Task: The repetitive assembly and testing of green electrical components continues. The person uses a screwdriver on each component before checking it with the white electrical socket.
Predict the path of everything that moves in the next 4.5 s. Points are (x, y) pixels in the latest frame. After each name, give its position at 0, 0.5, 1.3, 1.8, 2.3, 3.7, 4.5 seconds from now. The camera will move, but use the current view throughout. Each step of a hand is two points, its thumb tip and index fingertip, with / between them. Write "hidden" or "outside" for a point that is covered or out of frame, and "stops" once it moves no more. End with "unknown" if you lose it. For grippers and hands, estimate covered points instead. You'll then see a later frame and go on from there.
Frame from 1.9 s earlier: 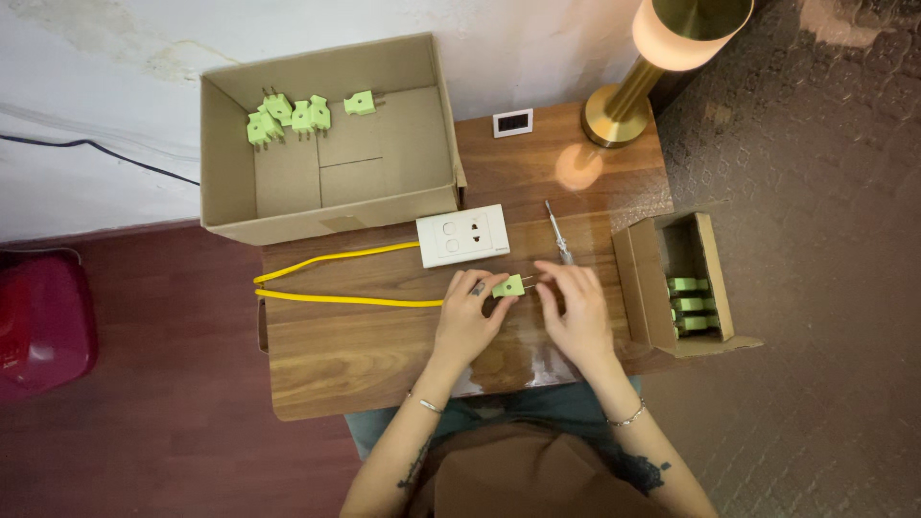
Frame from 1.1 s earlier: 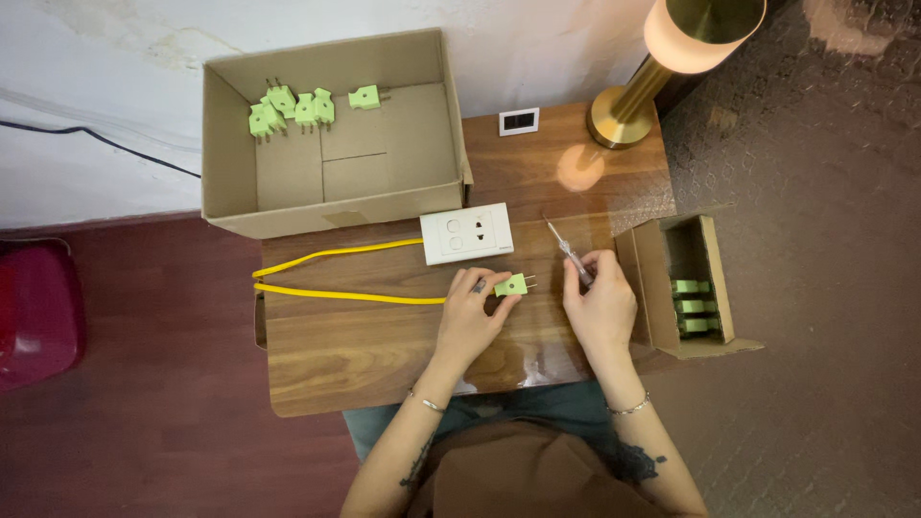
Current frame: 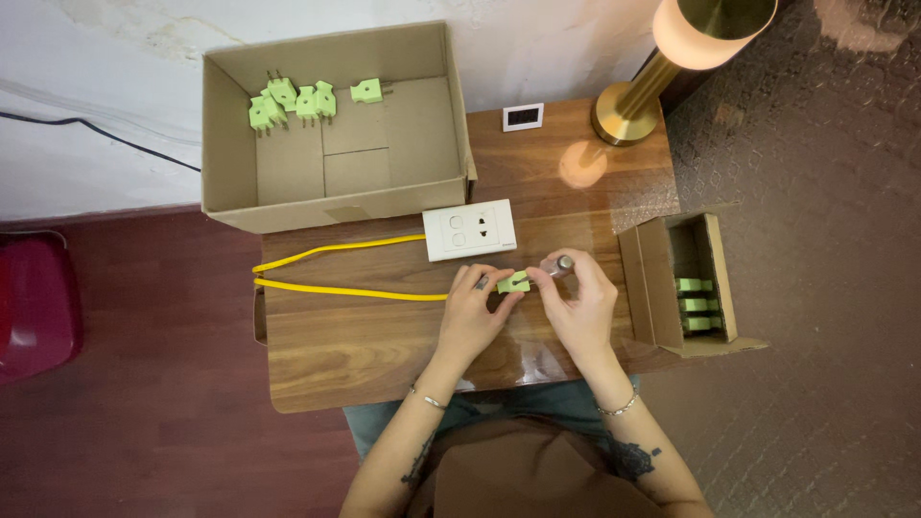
clear-handled tester screwdriver: (544, 272) (536, 271) (527, 271) stops
right hand: (530, 266)/(548, 260) (522, 267)/(538, 262) (517, 274)/(518, 268) (524, 286)/(528, 272) (513, 283)/(511, 248) (502, 292)/(509, 262) (513, 283)/(517, 263)

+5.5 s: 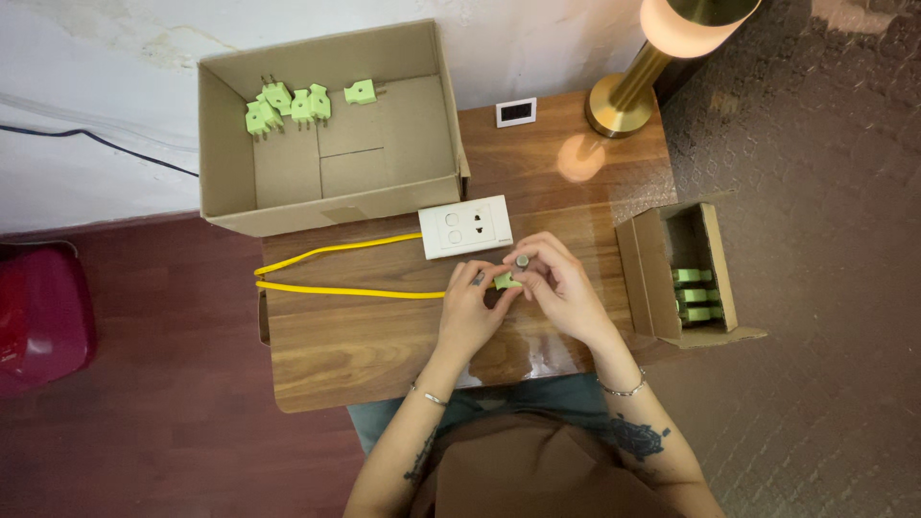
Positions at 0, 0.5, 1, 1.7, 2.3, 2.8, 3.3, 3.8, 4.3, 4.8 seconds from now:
right hand: (515, 271)/(509, 262) (508, 281)/(515, 266) (512, 278)/(510, 244) (510, 279)/(504, 253) (519, 268)/(503, 251) (507, 280)/(512, 267) (501, 285)/(505, 248) (524, 266)/(508, 250) (508, 277)/(510, 264) (510, 277)/(513, 256)

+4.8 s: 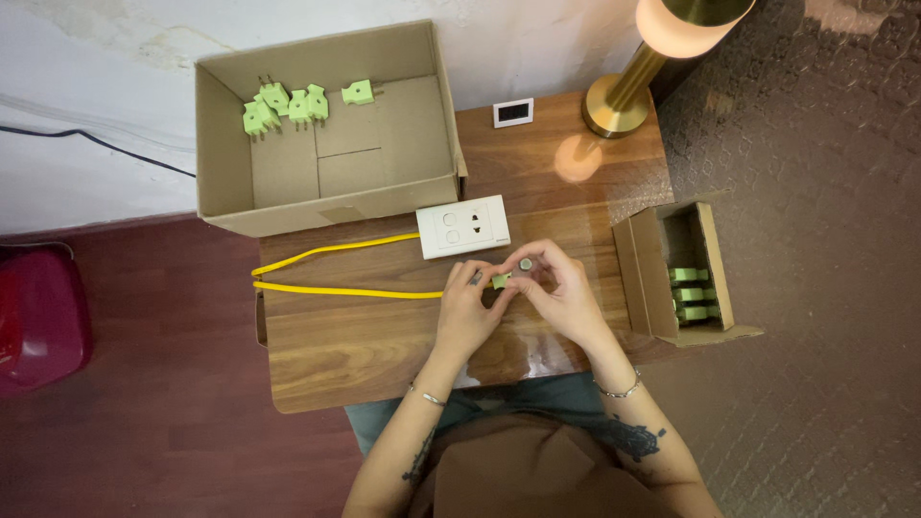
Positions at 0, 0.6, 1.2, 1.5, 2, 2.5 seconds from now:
clear-handled tester screwdriver: (518, 270) (517, 266) (520, 268) (524, 267) (576, 228) (565, 222)
right hand: (508, 277)/(510, 255) (516, 266)/(502, 250) (511, 274)/(511, 259) (515, 271)/(514, 256) (573, 237)/(586, 240) (564, 251)/(562, 246)

